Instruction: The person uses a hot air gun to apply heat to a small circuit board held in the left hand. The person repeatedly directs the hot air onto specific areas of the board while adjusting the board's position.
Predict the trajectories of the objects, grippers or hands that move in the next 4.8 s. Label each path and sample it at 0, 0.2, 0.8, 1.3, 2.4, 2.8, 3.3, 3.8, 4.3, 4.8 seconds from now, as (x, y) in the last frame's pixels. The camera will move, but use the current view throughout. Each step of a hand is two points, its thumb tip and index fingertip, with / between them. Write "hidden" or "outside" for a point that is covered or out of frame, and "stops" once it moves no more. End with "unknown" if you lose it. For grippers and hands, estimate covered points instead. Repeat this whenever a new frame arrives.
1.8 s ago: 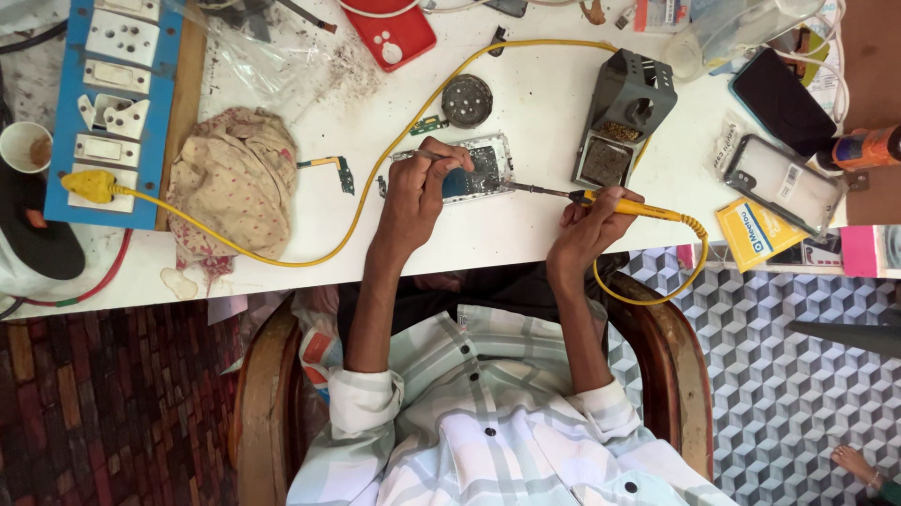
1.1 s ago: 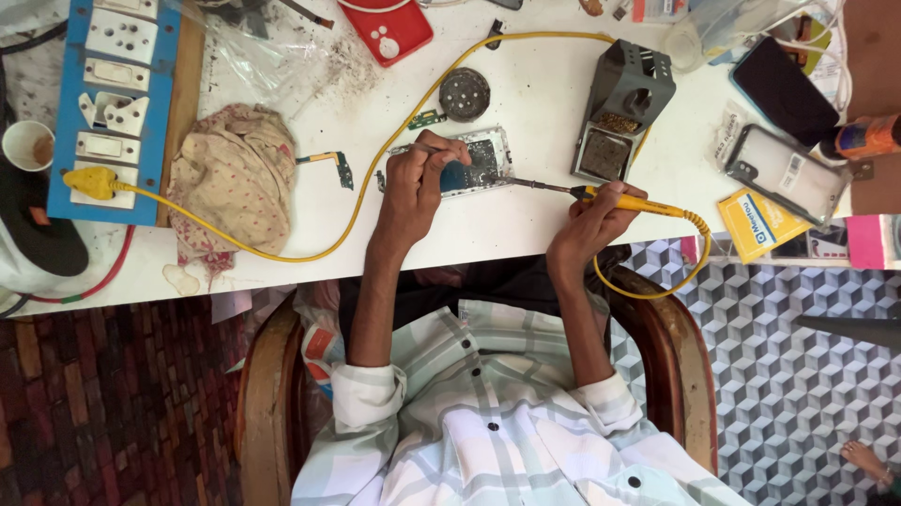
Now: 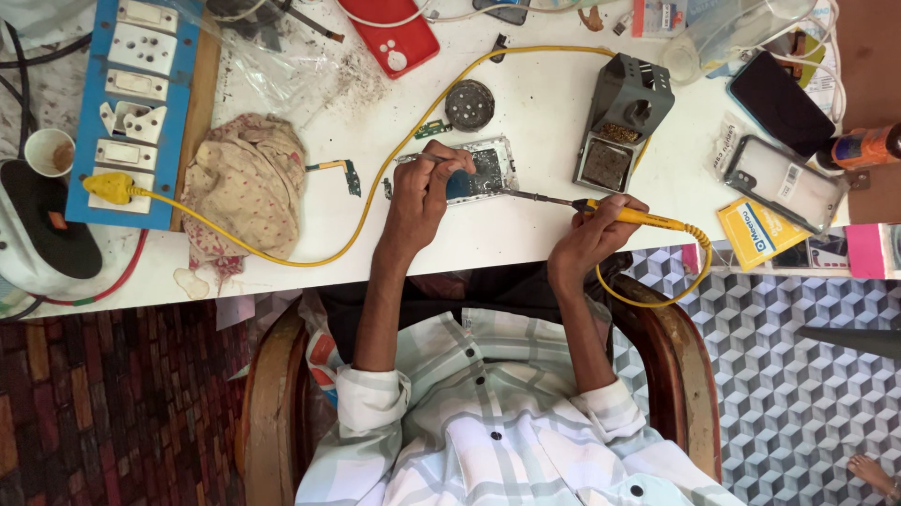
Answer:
yellow soldering iron: (593, 207) (594, 207) (586, 212) (585, 219) (584, 227) (610, 207) (608, 177) (604, 178) (597, 184) (591, 172)
right hand: (620, 200)/(618, 194) (622, 202)/(617, 197) (612, 210)/(610, 209) (609, 217)/(607, 219) (606, 224)/(605, 224) (637, 212)/(629, 203) (635, 176)/(619, 174) (628, 176)/(608, 169) (618, 174)/(598, 176) (604, 162)/(584, 165)

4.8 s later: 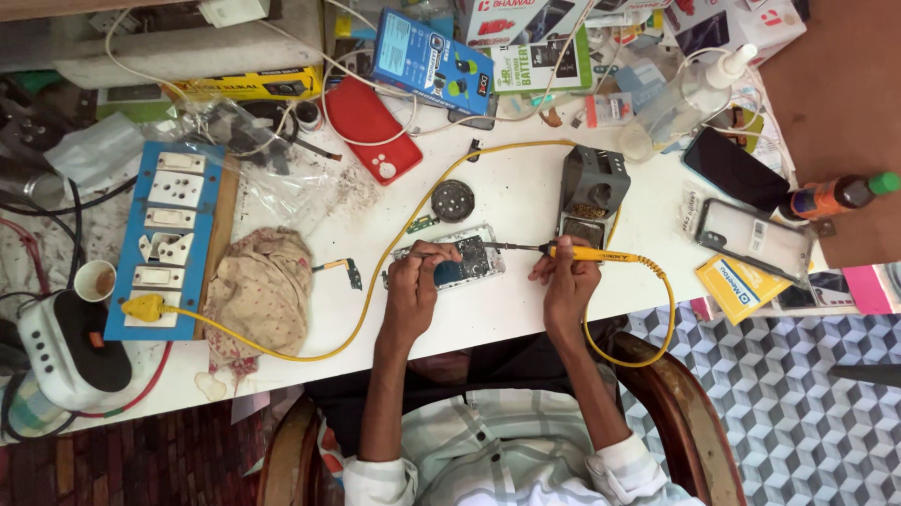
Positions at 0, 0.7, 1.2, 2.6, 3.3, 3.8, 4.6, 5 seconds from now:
yellow soldering iron: (558, 250) (554, 249) (559, 254) (564, 256) (581, 276) (579, 283) stops
right hand: (566, 240)/(551, 244) (564, 238)/(550, 244) (570, 241)/(555, 250) (577, 242)/(560, 252) (598, 263)/(592, 265) (593, 273)/(592, 277) stops

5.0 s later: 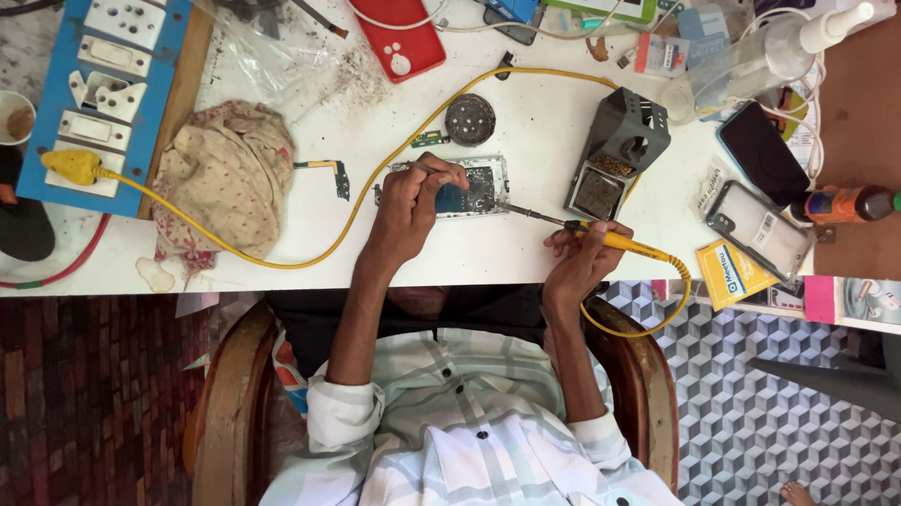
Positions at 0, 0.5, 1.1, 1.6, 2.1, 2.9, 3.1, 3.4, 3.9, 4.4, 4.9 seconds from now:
yellow soldering iron: (581, 228) (581, 230) (577, 247) (573, 251) (561, 267) (540, 295) (577, 252) (592, 227) stops
right hand: (604, 223)/(596, 228) (604, 224)/(595, 229) (600, 237)/(596, 249) (595, 245)/(589, 252) (573, 265)/(578, 271) (544, 306)/(556, 300) (592, 270)/(593, 252) (621, 228)/(599, 222) (614, 230)/(593, 224) stops

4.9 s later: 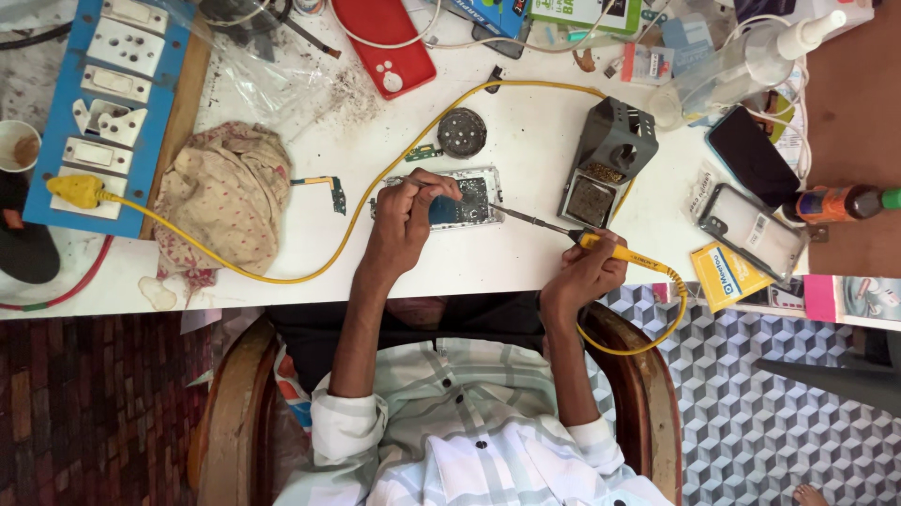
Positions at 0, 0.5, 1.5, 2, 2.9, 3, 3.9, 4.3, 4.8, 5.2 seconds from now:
yellow soldering iron: (587, 240) (568, 214) (567, 211) (546, 230) (563, 213) (564, 212) (560, 210) (565, 209) (561, 209) (570, 214)
right hand: (610, 237)/(592, 234) (594, 206)/(571, 212) (591, 201)/(566, 205) (558, 223)/(546, 222) (587, 205)/(564, 209) (589, 202)/(564, 207) (580, 198)/(560, 208) (588, 196)/(564, 204) (581, 195)/(558, 204) (594, 203)/(571, 208)

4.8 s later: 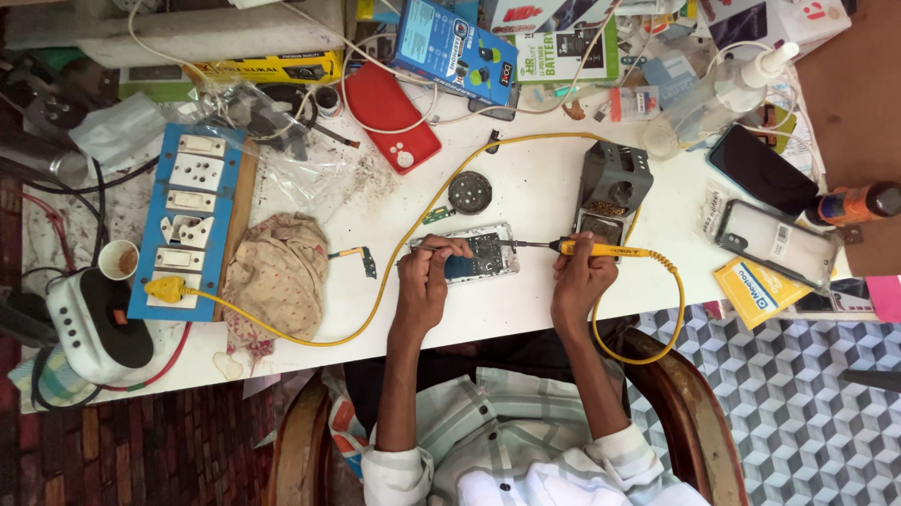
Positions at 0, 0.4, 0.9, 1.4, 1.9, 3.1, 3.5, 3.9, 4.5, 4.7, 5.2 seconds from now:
yellow soldering iron: (570, 247) (581, 251) (580, 251) (579, 247) (576, 247) (592, 253) (592, 275) stops
right hand: (587, 232)/(567, 243) (603, 238)/(581, 245) (602, 239)/(582, 248) (600, 233)/(578, 242) (596, 232)/(574, 244) (615, 239)/(593, 251) (619, 261)/(594, 273) stops

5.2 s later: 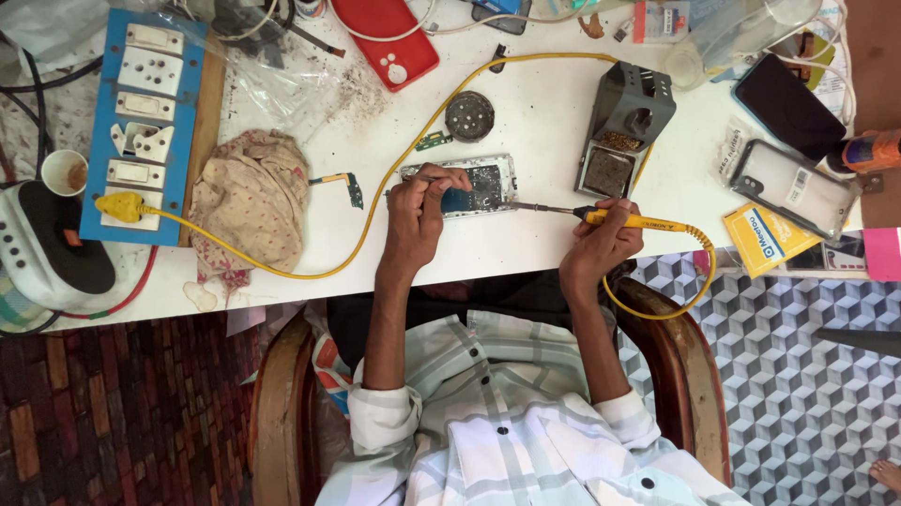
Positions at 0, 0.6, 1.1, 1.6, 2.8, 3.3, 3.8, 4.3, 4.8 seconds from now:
right hand: (630, 202)/(600, 210) (623, 205)/(594, 215) (623, 206)/(595, 215) (616, 208)/(593, 229) (614, 208)/(588, 215) (614, 209)/(588, 216) (617, 211)/(589, 220) stops

